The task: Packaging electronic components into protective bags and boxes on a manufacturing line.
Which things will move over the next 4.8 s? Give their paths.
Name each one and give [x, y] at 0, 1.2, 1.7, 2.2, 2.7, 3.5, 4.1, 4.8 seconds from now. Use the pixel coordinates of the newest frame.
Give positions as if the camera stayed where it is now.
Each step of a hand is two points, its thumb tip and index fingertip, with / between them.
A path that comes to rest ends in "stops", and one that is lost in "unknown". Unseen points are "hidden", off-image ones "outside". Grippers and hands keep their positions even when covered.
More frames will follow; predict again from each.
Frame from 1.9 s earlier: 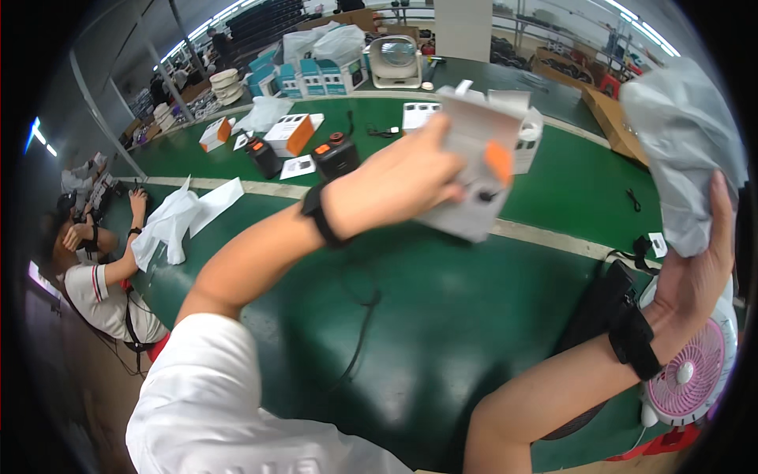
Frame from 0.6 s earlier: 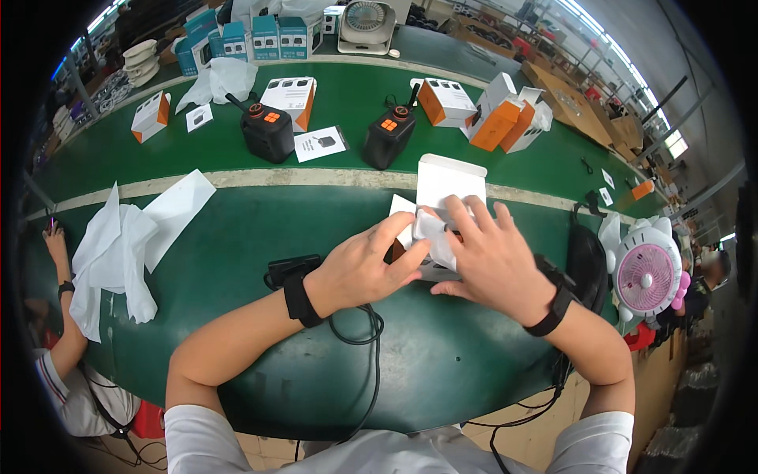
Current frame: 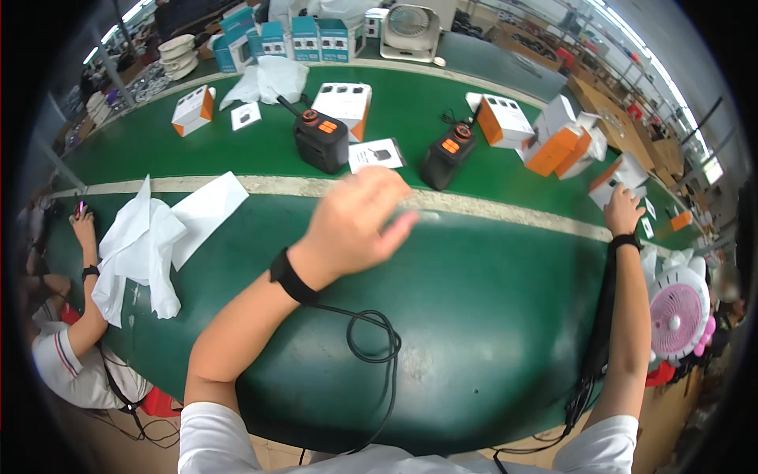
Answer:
white and orange product box: [618, 181] [636, 186] stops
white and orange product box: [503, 121] [503, 121] [503, 121] [503, 121] [503, 121] hidden hidden [493, 230]
black speaker with orange buttons: [448, 155] [485, 203] [458, 243] [478, 241] [497, 193] [594, 90] [664, 207] [650, 233]
white protective bag: [280, 78] [353, 225] [294, 222] [381, 261] [466, 156] [608, 105] [655, 183] [591, 178]
left hand: [400, 214]/[402, 192] [297, 205]/[308, 208] [320, 222]/[302, 215] [376, 169]/[399, 190] [507, 288]/[483, 281] [608, 93]/[603, 83] [544, 162]/[542, 166] [484, 236]/[483, 219]
right hand: [611, 203]/[618, 188] [495, 215]/[507, 186] [457, 240]/[484, 222] [506, 245]/[471, 185] [480, 215]/[509, 177] [664, 185]/[656, 163] [651, 188]/[650, 184] [663, 220]/[640, 177]

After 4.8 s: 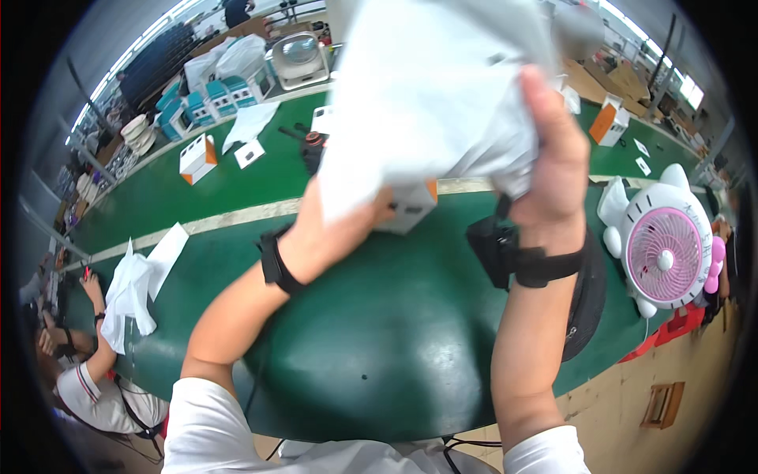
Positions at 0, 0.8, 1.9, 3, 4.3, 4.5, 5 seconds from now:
white and orange product box: [409, 204] [403, 251] [575, 117] stops
black speaker with orange buttons: [444, 101] [383, 228] hidden hidden hidden hidden hidden
black speaker with orange buttons: [314, 153] [314, 153] [380, 156] [300, 115] [259, 188] [314, 158] [249, 124]
white protective bag: [432, 101] [382, 213] hidden hidden hidden hidden hidden
white protective bag: [250, 123] [250, 123] [272, 119] [225, 291] [207, 199] [253, 185] [233, 127]
left hand: [390, 211]/[378, 194] [371, 274]/[350, 224] [265, 131]/[263, 134] [224, 264]/[224, 273] [247, 257]/[237, 258] [280, 307]/[261, 298] [158, 140]/[196, 111]
right hand: [525, 88]/[479, 64] [393, 267]/[390, 213] [374, 163]/[394, 135] [280, 142]/[261, 136] [245, 233]/[254, 174] [281, 219]/[306, 168] [267, 158]/[355, 63]

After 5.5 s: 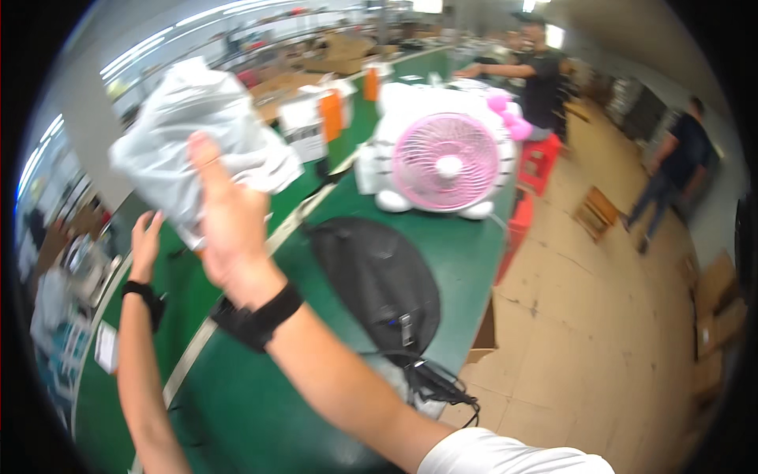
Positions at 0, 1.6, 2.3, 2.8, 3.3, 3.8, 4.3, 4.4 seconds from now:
white and orange product box: hidden [200, 379] [227, 218] [242, 197] stops
black speaker with orange buttons: [195, 148] [156, 347] hidden hidden hidden hidden hidden hidden
black speaker with orange buttons: hidden hidden hidden [100, 441] [109, 404] [161, 413] [162, 467] [161, 463]
white protective bag: [201, 148] [148, 337] hidden hidden hidden hidden hidden hidden
left hand: [185, 203]/[187, 206] [205, 387]/[177, 382] [126, 361]/[105, 353] [107, 442]/[89, 439] [111, 407]/[101, 396] [157, 441]/[126, 417] outside outside
right hand: [232, 148]/[226, 144] [152, 345]/[139, 309] [240, 235]/[225, 219] [191, 276]/[185, 260] [170, 327]/[164, 304] [191, 410]/[171, 383] [207, 390]/[192, 362] [207, 386]/[194, 359]

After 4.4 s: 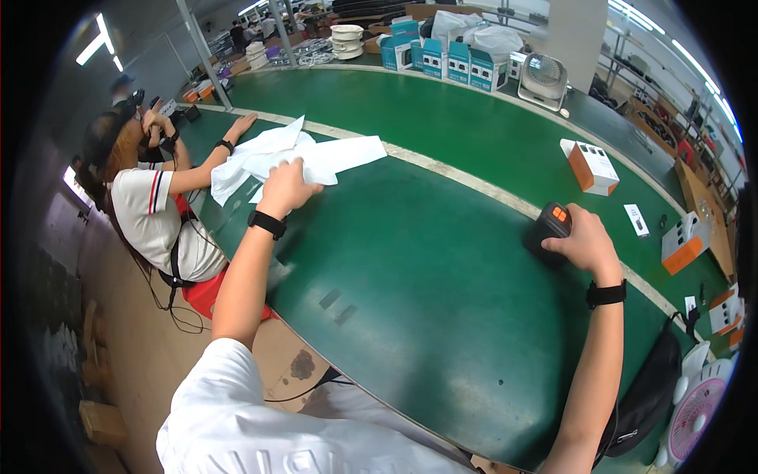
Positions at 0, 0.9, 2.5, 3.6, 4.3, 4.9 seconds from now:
white and orange product box: [591, 168] [591, 168] [591, 168] [591, 168] [591, 168] [684, 243]
black speaker with orange buttons: [548, 233] [528, 200] hidden [537, 110] hidden hidden
white protective bag: [290, 166] [461, 80] [571, 165] [544, 109] hidden hidden
left hand: [307, 178]/[299, 173] [434, 128]/[463, 83] [602, 251]/[591, 217] [434, 67]/[457, 72] [701, 217]/[702, 223] [692, 291]/[693, 288]
right hand: [548, 246]/[567, 226] [572, 280]/[556, 185] [627, 238]/[653, 207] [607, 147]/[636, 120] unknown

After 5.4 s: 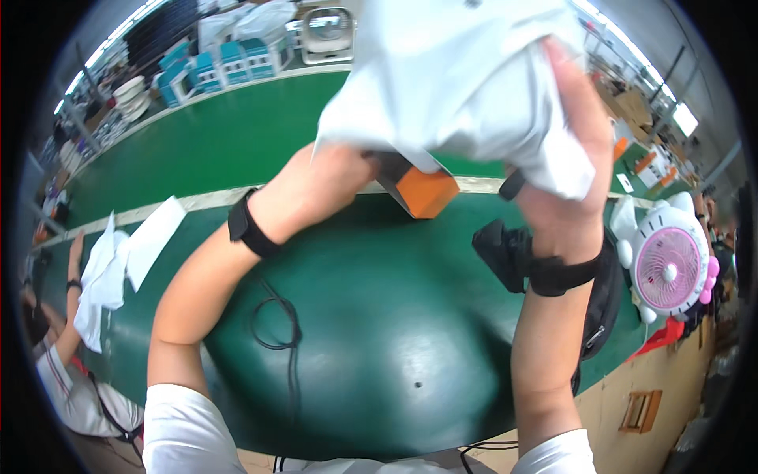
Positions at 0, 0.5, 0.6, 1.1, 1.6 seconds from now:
white and orange product box: [417, 184] [404, 211] [402, 217] [388, 247] [295, 137]
black speaker with orange buttons: [462, 71] [278, 215] [286, 253] [366, 200] hidden
white protective bag: [456, 77] [264, 206] [260, 241] [365, 192] [288, 149]
left hand: [372, 172]/[380, 159] [318, 239]/[325, 216] [322, 245]/[329, 221] [309, 208]/[312, 198] [272, 157]/[273, 152]
right hand: [562, 53]/[510, 37] [331, 251]/[327, 152] [327, 251]/[320, 173] [382, 200]/[389, 151] [327, 283]/[355, 238]

